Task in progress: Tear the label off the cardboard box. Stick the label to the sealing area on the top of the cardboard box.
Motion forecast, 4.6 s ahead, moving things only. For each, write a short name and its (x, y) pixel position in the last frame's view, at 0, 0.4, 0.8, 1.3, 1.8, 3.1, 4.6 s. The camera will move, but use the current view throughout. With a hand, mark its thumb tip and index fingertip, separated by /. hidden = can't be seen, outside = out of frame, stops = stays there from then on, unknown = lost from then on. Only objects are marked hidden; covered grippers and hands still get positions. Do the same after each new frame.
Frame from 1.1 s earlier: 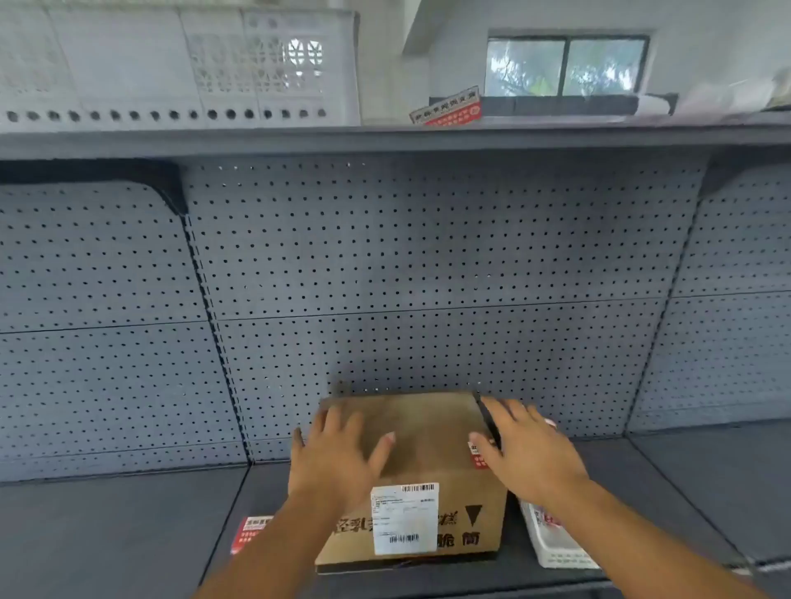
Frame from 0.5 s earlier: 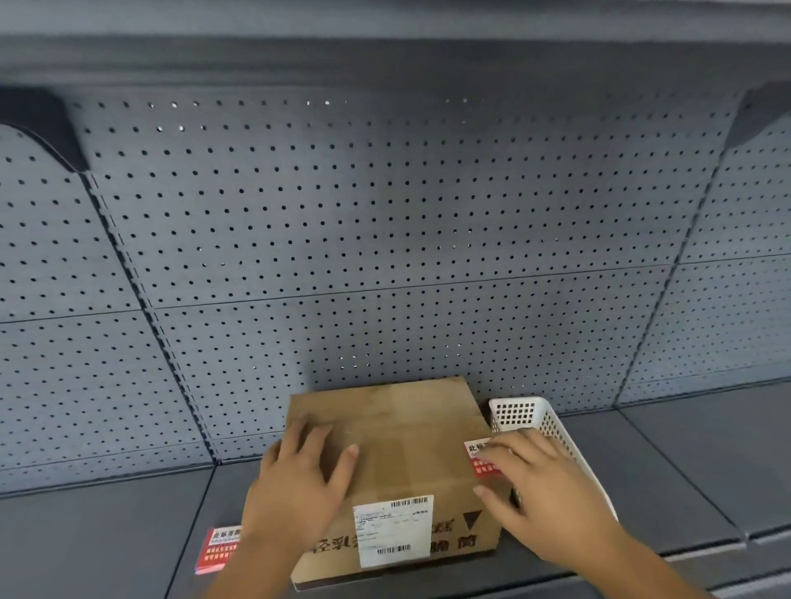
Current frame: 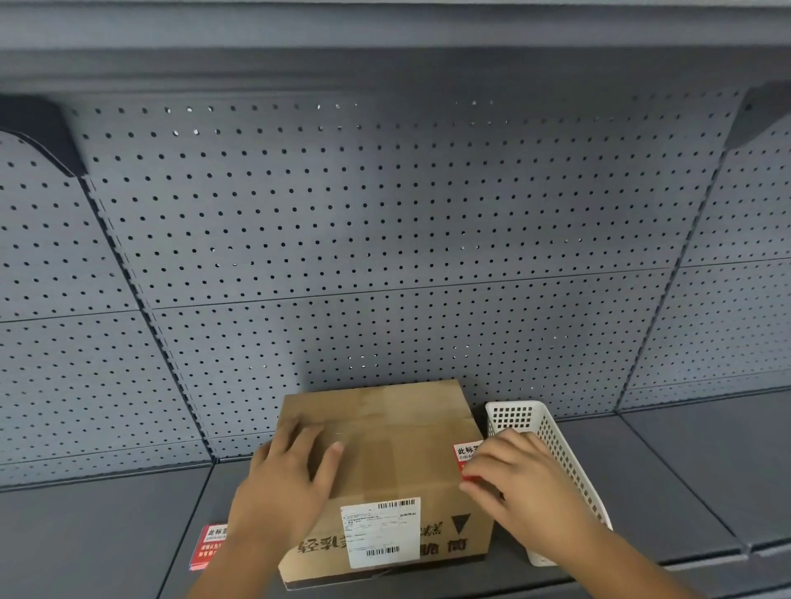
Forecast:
red and white sticker label: (471, 458) (469, 455) (479, 449) (511, 449) (537, 439) (377, 402) (376, 426)
left hand: (338, 445)/(326, 424) (337, 444)/(327, 425) (340, 447)/(326, 426) (339, 448)/(325, 426) (343, 451)/(326, 426) (353, 394)/(360, 397) (355, 420)/(359, 403)
right hand: (463, 482)/(468, 480) (467, 471)/(470, 477) (497, 445)/(498, 466) (545, 451)/(535, 465) (553, 429)/(541, 439) (398, 383)/(411, 412) (390, 411)/(407, 420)

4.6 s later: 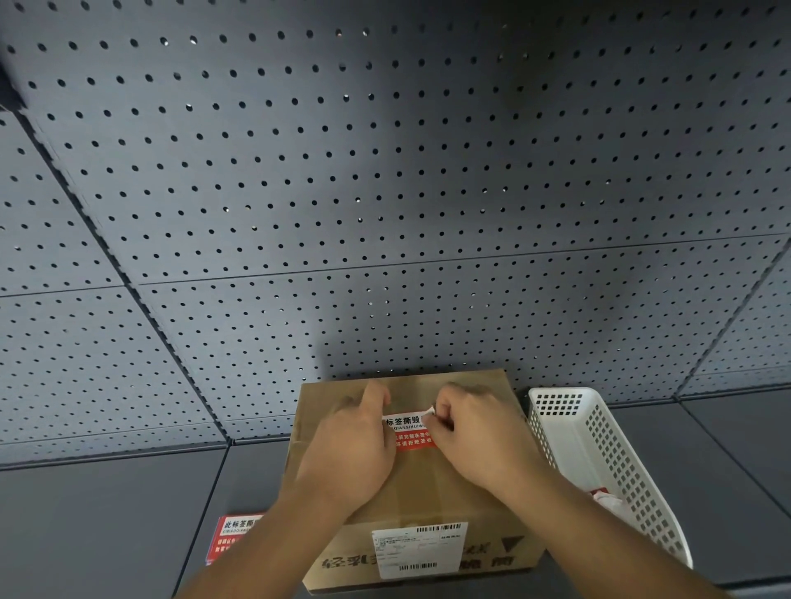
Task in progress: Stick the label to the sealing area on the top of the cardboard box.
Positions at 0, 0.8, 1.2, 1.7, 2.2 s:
left hand: (385, 420)/(389, 400) (402, 464)/(389, 427) (423, 481)/(414, 416) (415, 534)/(372, 462) (431, 535)/(407, 420)
right hand: (426, 411)/(448, 422) (439, 427)/(430, 418) (432, 445)/(415, 417) (448, 462)/(441, 436) (414, 465)/(418, 402)

